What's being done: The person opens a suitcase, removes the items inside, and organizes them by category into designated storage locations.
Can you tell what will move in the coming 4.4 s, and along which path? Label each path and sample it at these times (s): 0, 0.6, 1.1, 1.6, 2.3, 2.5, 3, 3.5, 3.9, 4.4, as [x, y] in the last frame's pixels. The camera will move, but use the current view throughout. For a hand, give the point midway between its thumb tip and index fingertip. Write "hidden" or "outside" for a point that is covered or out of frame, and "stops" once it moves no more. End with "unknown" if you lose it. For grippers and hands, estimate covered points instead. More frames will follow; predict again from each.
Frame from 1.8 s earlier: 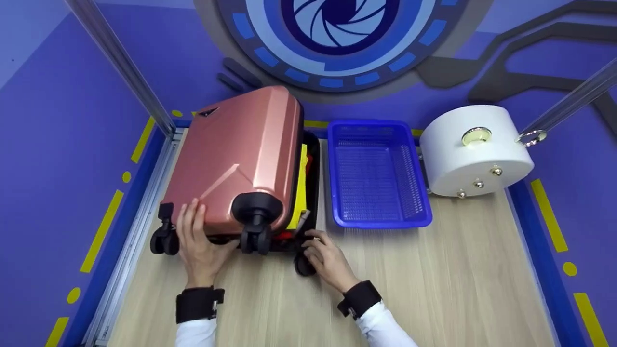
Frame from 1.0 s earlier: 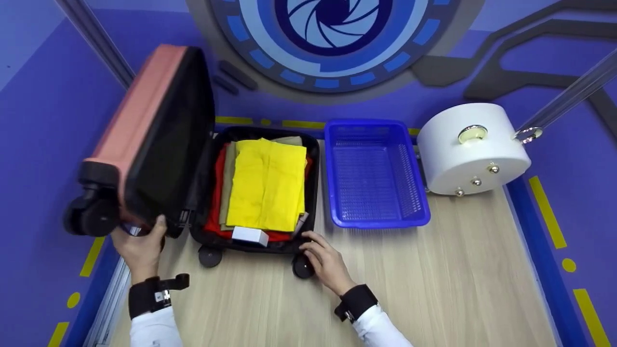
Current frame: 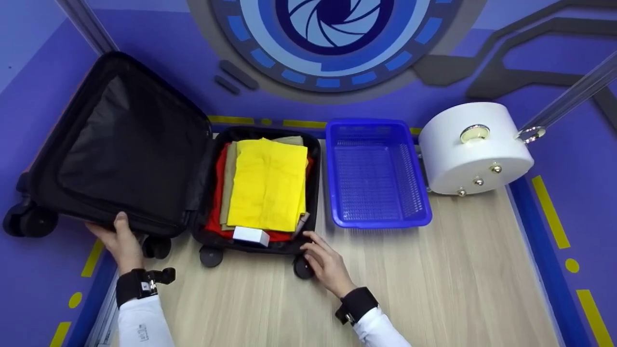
blue plastic basket: [377, 173] [377, 173] [377, 173] [377, 176] [372, 197] stops
left hand: [106, 219] [119, 223] [178, 232] [307, 245] [311, 252] [300, 239] [251, 184] [246, 184] [244, 185] [254, 179]
right hand: [307, 254] [309, 250] [356, 228] [364, 230] [354, 253] [354, 240] [324, 191] [302, 184] stops

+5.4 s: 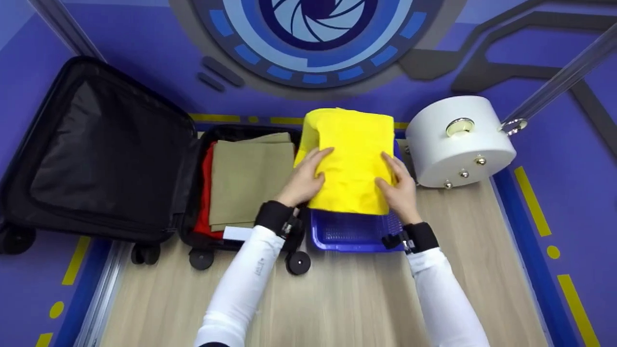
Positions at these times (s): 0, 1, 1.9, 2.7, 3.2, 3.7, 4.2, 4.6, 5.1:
folded yellow garment: [350, 161] [353, 200] stops
folded khaki garment: [251, 182] [251, 182] [251, 182] [251, 182] [251, 182] [249, 180] [250, 180] [250, 177] [279, 160]
left hand: [331, 164] [341, 212] [348, 237] [287, 176] [228, 187] [227, 199] [232, 197] [232, 186] [258, 171]
right hand: [384, 169] [383, 201] [366, 217] [345, 183] [297, 190] [281, 202] [278, 203] [284, 190] [317, 174]

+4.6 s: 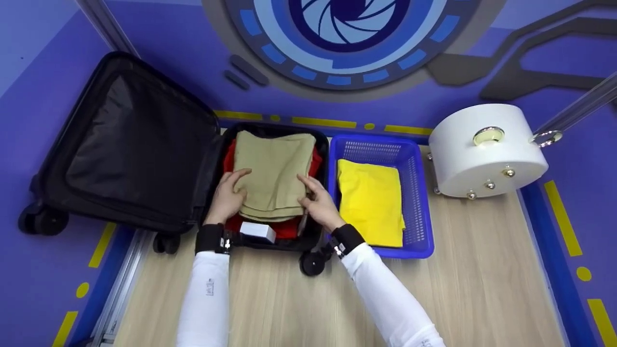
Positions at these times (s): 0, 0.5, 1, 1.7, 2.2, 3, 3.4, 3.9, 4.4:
folded khaki garment: [274, 176] [302, 160] [369, 169] [385, 200] stops
left hand: [251, 183] [278, 170] [339, 182] [365, 220] [354, 224] [352, 228] [354, 219] [311, 186] [250, 186]
right hand: [302, 190] [336, 177] [402, 188] [412, 212] [407, 215] [390, 217] [390, 213] [368, 189] [321, 191]

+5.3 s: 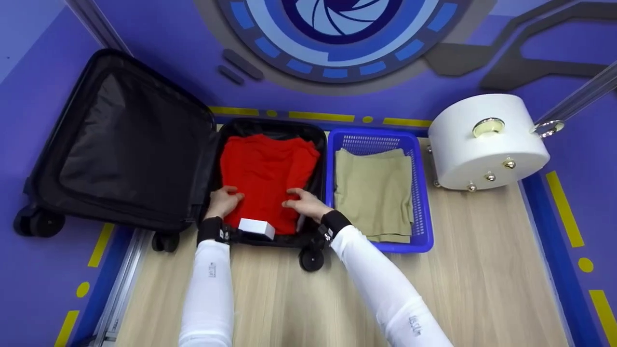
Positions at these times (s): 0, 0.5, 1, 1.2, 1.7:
folded red garment: [266, 182] [266, 181] [266, 175] [269, 174] [320, 159]
left hand: [244, 196] [244, 187] [243, 166] [244, 162] [285, 145]
right hand: [288, 201] [289, 196] [299, 175] [309, 167] [368, 145]

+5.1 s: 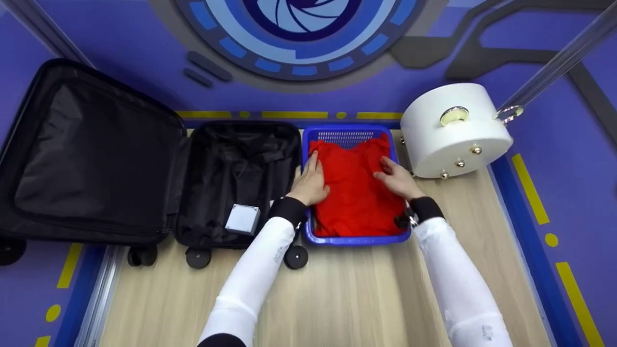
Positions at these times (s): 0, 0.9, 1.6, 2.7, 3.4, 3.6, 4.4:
blue plastic basket: [355, 184] [355, 184] [355, 184] [354, 183] [352, 164] stops
left hand: [326, 178] [340, 239] [340, 241] [302, 240] stops
right hand: [381, 169] [387, 230] [363, 235] [345, 242] [342, 220] [341, 216] [381, 197]

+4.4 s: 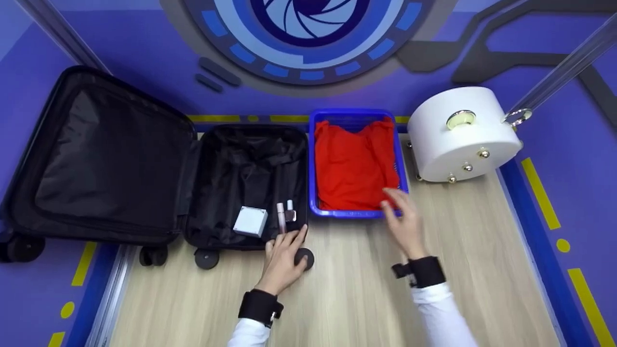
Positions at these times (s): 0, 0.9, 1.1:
right hand: [387, 200] [512, 120] [515, 112]

